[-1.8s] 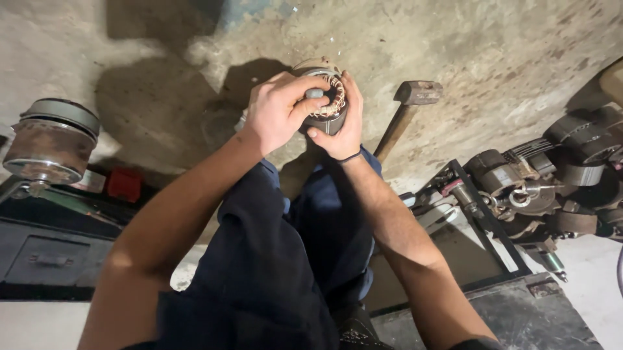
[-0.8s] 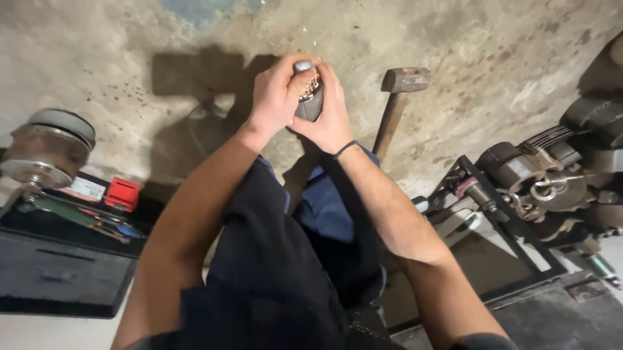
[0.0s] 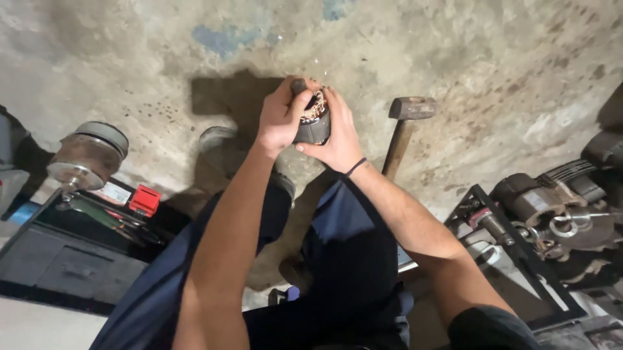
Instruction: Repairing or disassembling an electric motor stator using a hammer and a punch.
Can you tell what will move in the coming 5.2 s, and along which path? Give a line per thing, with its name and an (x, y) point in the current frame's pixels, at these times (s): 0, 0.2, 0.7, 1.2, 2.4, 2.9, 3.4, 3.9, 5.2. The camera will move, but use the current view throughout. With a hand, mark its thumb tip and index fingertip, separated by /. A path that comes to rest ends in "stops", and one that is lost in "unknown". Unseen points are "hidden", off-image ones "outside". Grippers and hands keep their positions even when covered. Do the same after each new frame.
steel punch: (299, 87) (303, 88) (294, 85) (306, 88) (298, 84) (294, 56) (282, 67) (282, 108) (306, 107)
copper-wound motor stator: (312, 117) (311, 117) (310, 114) (314, 112) (314, 111) (296, 91) (296, 91) (300, 105) (311, 109)
left hand: (307, 92)/(310, 85) (310, 95)/(313, 87) (302, 89)/(310, 80) (310, 92)/(315, 83) (312, 79)/(313, 78) (291, 66)/(290, 38) (295, 73)/(291, 59) (290, 106)/(288, 96) (309, 105)/(310, 95)
right hand: (298, 149)/(328, 90) (298, 148)/(326, 88) (300, 145)/(336, 92) (300, 143)/(339, 91) (299, 143)/(331, 87) (309, 99)/(331, 60) (335, 63)/(336, 47) (299, 154)/(326, 91) (299, 143)/(329, 92)

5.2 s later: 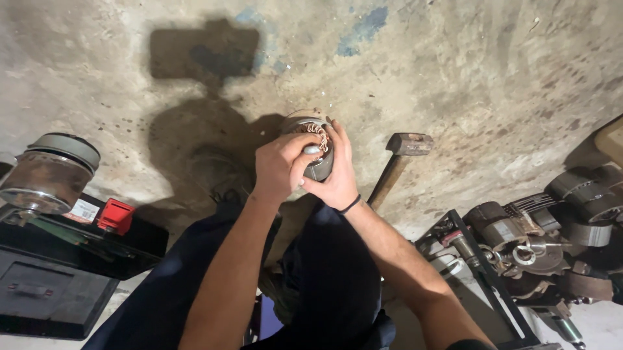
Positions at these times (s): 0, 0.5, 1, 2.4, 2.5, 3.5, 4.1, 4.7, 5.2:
wooden-handled club hammer: (399, 161) (399, 161) (399, 161) (399, 161) (399, 161) (408, 151) (410, 144) (418, 144) (419, 144)
steel punch: (311, 150) (303, 143) (292, 132) (317, 145) (316, 144) (327, 143) (325, 144) (307, 144) (328, 148)
copper-wound motor stator: (317, 154) (319, 153) (315, 153) (320, 160) (321, 160) (347, 161) stops
left hand: (315, 148)/(316, 137) (318, 141)/(315, 132) (308, 134)/(310, 128) (326, 147)/(325, 136) (325, 144)/(326, 136) (337, 141)/(330, 134) (333, 137)/(326, 134) (327, 139)/(326, 135) (343, 152)/(344, 144)
right hand: (297, 179)/(331, 126) (298, 176)/(329, 126) (297, 179)/(332, 125) (298, 181)/(329, 127) (299, 178)/(329, 127) (390, 162)/(409, 153) (391, 159)/(399, 149) (397, 161)/(405, 153) (397, 162)/(403, 154)

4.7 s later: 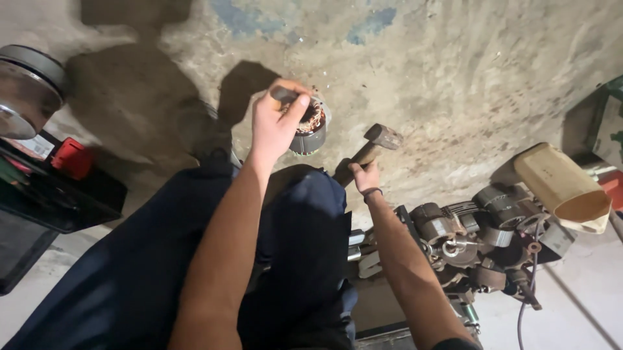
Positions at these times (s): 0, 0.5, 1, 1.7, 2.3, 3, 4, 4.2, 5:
wooden-handled club hammer: (373, 150) (374, 151) (374, 148) (372, 147) (394, 136) (466, 106) (362, 146) (351, 165) (351, 174)
steel punch: (285, 96) (302, 109) (312, 104) (299, 92) (309, 103) (312, 97) (308, 113) (308, 114) (318, 120)
left hand: (305, 96)/(304, 93) (315, 115)/(317, 109) (335, 100)/(322, 99) (315, 83)/(305, 85) (317, 89)/(313, 87) (316, 81)/(311, 82) (320, 100)/(312, 110) (324, 103)/(315, 112) (336, 114)/(326, 113)
right hand: (351, 163)/(359, 159) (351, 165)/(358, 160) (351, 164)/(359, 158) (351, 163)/(357, 156) (380, 166)/(397, 152) (404, 143)/(422, 119) (352, 174)/(365, 149) (342, 184)/(351, 166) (319, 189)/(325, 167)

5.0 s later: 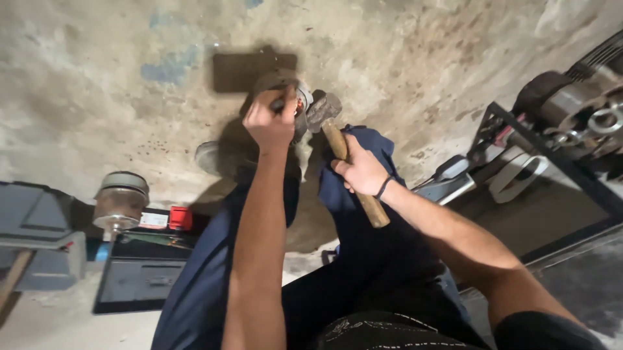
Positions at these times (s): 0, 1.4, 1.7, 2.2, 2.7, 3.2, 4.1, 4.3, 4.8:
wooden-handled club hammer: (336, 139) (378, 84) (378, 91) (381, 87) (376, 90) (376, 91) (368, 89) (364, 87) (390, 63)
steel punch: (277, 106) hidden hidden (220, 91) (223, 85) (224, 82) (250, 86) (247, 87) (257, 88)
left hand: (290, 87)/(282, 94) (253, 130)/(247, 103) (264, 121)/(255, 104) (235, 101)/(229, 80) (239, 84)/(238, 83) (240, 82)/(240, 80) (257, 76)/(250, 74) (257, 76)/(250, 74) (264, 82)/(255, 76)
right hand: (333, 163)/(335, 135) (378, 119)/(382, 95) (371, 120)/(372, 106) (375, 117)/(375, 105) (364, 116)/(365, 111) (364, 117)/(363, 112) (359, 113)/(364, 111) (360, 109)/(366, 101) (412, 30)/(417, 52)

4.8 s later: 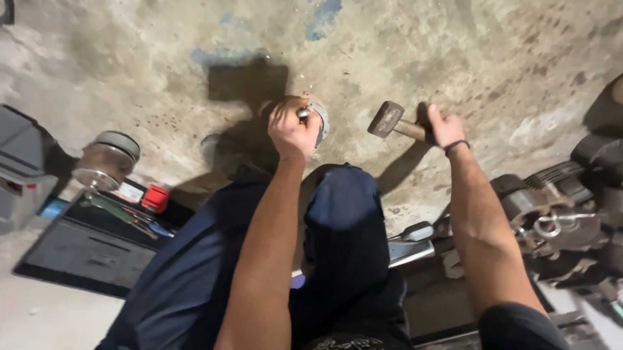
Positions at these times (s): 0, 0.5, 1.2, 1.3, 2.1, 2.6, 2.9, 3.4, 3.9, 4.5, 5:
wooden-handled club hammer: (403, 126) (407, 132) (406, 130) (405, 131) (410, 127) (410, 125) (399, 128) (359, 96) (401, 12) (474, 6) (331, 106)
right hand: (428, 107)/(425, 124) (435, 97)/(430, 122) (432, 99)/(429, 123) (432, 100)/(431, 121) (437, 94)/(434, 119) (433, 92)/(437, 113) (407, 138)/(416, 126) (364, 143)/(371, 107) (340, 128)/(350, 78) (417, 106)/(411, 92) (335, 133)/(343, 108)

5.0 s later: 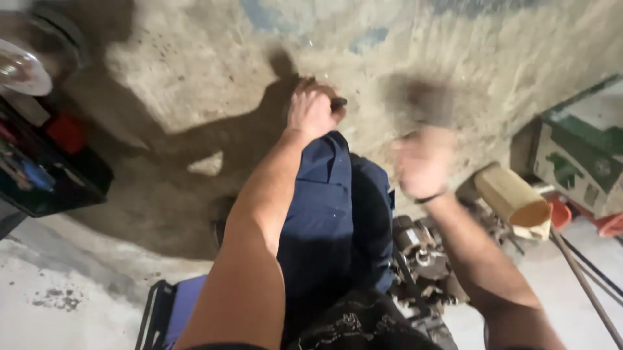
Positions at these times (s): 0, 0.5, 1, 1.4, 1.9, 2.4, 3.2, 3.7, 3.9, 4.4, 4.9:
wooden-handled club hammer: (421, 112) (394, 119) (369, 131) (522, 177) (508, 166) (449, 149) (567, 194) (490, 119) (453, 108) (444, 115) (437, 131)
steel punch: (338, 102) (341, 105) (337, 114) (342, 99) (341, 106) (342, 101) (332, 107) (293, 88) (228, 92) hidden hidden
copper-wound motor stator: (282, 121) (282, 121) (282, 121) (282, 121) (282, 121) (282, 121) (282, 121) (282, 121) (282, 121) (292, 142) (283, 147)
left hand: (338, 107)/(337, 93) (345, 109)/(341, 96) (345, 108)/(339, 95) (345, 106)/(341, 97) (346, 113)/(342, 107) (345, 108)/(342, 100) (333, 114)/(337, 104) (311, 91)/(303, 89) (242, 94)/(239, 97) (310, 118)/(319, 93) (302, 114)/(311, 72)
right hand: (418, 131)/(420, 118) (381, 155)/(395, 149) (369, 159)/(381, 149) (401, 149)/(404, 153) (416, 153)/(420, 155) (402, 151)/(402, 153) (590, 178)/(584, 173) (474, 133)/(466, 133) (453, 116)/(440, 124) (451, 118)/(436, 118) (451, 131)/(436, 133)

